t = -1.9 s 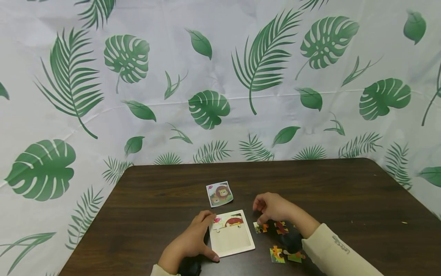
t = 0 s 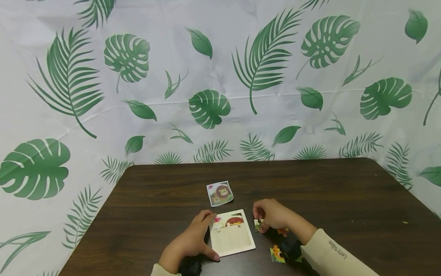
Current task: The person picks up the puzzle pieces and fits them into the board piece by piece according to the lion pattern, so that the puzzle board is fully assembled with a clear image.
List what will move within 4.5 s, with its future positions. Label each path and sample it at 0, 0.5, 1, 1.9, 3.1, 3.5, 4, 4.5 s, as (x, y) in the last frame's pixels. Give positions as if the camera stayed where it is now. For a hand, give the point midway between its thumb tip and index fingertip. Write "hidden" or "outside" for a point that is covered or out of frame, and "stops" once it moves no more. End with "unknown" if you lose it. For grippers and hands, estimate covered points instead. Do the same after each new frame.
green and orange puzzle piece: (260, 225) (256, 225) (250, 223) (231, 229) (220, 233) stops
right hand: (260, 225) (257, 222) (250, 218) (231, 221) (223, 225) stops

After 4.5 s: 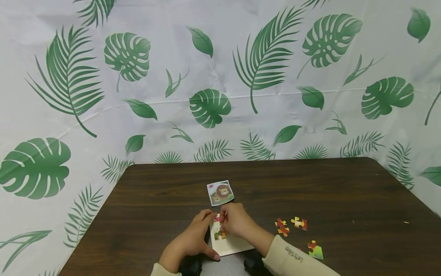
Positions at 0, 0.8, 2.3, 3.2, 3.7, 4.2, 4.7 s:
right hand: (224, 226) (222, 225) (236, 215) (259, 203) (270, 203) (278, 206) (278, 213)

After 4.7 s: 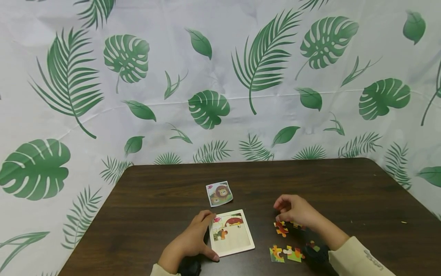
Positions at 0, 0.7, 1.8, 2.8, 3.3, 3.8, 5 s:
red and orange lion-mane puzzle piece: (281, 228) (280, 226) (280, 226) (279, 221) (278, 221) (272, 220) (248, 219)
right hand: (277, 213) (279, 226) (282, 229) (278, 223) (275, 220) (270, 217) (246, 216)

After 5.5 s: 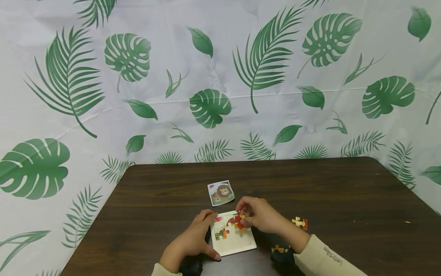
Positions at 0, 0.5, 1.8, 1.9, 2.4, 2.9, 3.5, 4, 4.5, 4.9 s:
red and orange lion-mane puzzle piece: (240, 222) (233, 230) stops
right hand: (241, 217) (234, 224) (233, 225) (234, 224) (235, 225) (232, 226) (230, 226) (241, 217) (269, 208) (282, 207)

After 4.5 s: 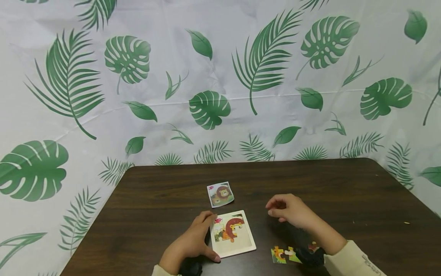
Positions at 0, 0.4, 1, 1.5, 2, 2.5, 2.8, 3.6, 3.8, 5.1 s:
yellow and red lion-face puzzle piece: (299, 224) (299, 224) (299, 224) (298, 223) (297, 221) (298, 221) (298, 221) (294, 217) (292, 217) (269, 215)
right hand: (268, 209) (282, 208) (294, 216) (297, 222) (297, 223) (298, 223) (298, 223) (295, 217) (293, 216) (269, 214)

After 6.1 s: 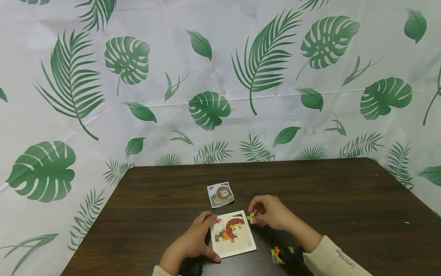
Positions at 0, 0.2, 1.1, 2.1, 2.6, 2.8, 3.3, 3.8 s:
yellow and red lion-face puzzle piece: (252, 218) (250, 218) (242, 225) (238, 230) stops
right hand: (253, 217) (251, 217) (243, 223) (239, 228) stops

